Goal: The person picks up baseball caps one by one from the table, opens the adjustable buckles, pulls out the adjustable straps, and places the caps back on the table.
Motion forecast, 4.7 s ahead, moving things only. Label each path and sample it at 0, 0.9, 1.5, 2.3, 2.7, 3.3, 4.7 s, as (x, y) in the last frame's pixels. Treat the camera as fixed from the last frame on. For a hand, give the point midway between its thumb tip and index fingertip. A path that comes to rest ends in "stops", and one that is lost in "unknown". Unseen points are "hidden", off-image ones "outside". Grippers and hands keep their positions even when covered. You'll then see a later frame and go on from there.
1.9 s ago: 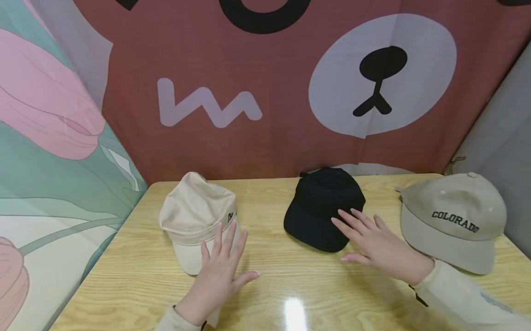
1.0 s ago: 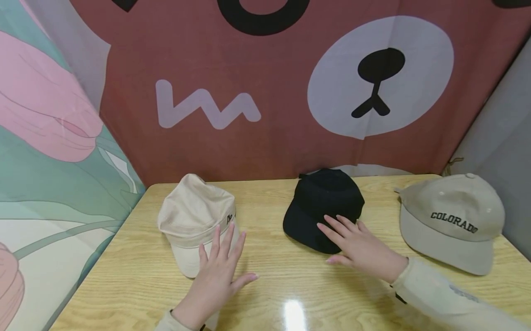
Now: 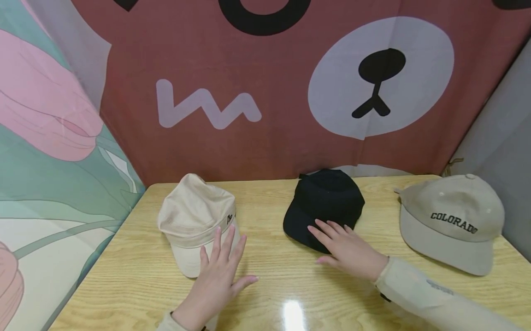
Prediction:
black baseball cap: (324, 208) (324, 208) (327, 205) (336, 200) (337, 195) (342, 186) (329, 189)
right hand: (315, 244) (321, 243) (322, 239) (342, 229) (351, 223) (373, 210) (379, 212)

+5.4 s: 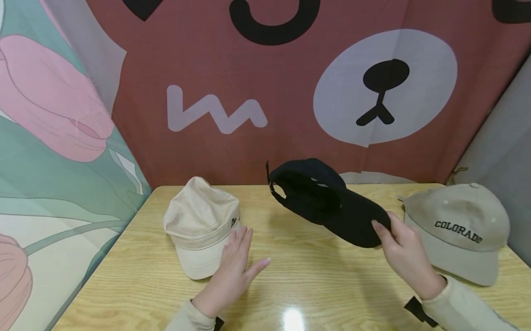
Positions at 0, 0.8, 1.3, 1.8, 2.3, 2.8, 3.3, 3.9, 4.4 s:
black baseball cap: (324, 199) (315, 204) (310, 208) (302, 213) (296, 218) (292, 219) (290, 217) (290, 214) (289, 211)
left hand: (262, 244) (265, 235) (266, 232) (265, 227) (265, 228) (251, 216) (234, 201) (233, 195) (239, 196)
right hand: (375, 222) (370, 224) (369, 230) (360, 235) (356, 232) (344, 235) (335, 262) (340, 250) (346, 205)

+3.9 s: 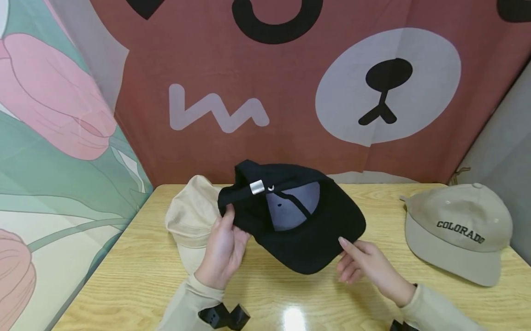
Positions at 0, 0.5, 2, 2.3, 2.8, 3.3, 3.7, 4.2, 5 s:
black baseball cap: (292, 213) (291, 210) (304, 217) (301, 219) (314, 225) (318, 227) (321, 234) (320, 239) (313, 240)
left hand: (235, 194) (241, 195) (278, 203) (276, 201) (289, 210) (296, 215) (295, 201) (307, 190) (305, 192)
right hand: (342, 249) (348, 205) (320, 181) (313, 188) (325, 181) (328, 174) (326, 179) (319, 182) (314, 188)

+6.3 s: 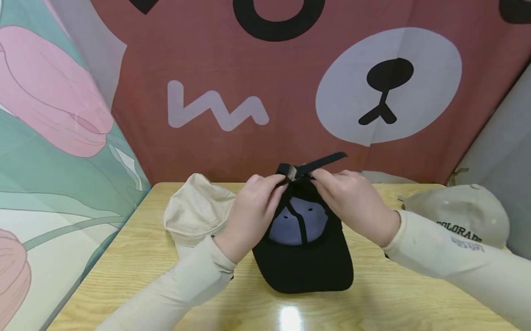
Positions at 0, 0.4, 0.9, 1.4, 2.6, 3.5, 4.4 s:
black baseball cap: (303, 234) (301, 239) (298, 239) (301, 241) (307, 240) (309, 243) (312, 238)
right hand: (312, 181) (313, 188) (319, 191) (318, 192) (325, 188) (332, 191) (340, 184)

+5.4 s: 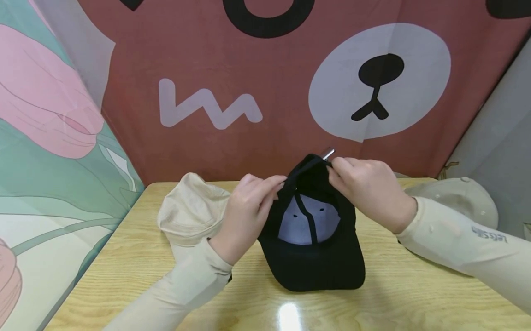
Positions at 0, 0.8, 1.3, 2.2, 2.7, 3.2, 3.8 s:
black baseball cap: (311, 228) (316, 225) (321, 222) (318, 220) (314, 221) (300, 210) (289, 208)
left hand: (286, 185) (284, 190) (290, 201) (273, 202) (268, 208) (257, 193) (248, 195)
right hand: (338, 174) (343, 171) (342, 172) (343, 172) (348, 178) (330, 193) (326, 201)

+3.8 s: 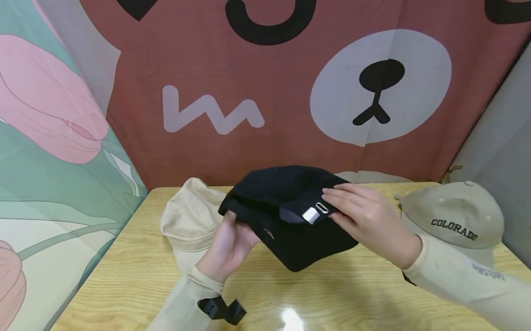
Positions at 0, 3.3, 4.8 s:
black baseball cap: (290, 212) (294, 200) (347, 214)
left hand: (250, 199) (237, 195) (273, 234)
right hand: (328, 205) (356, 233) (401, 214)

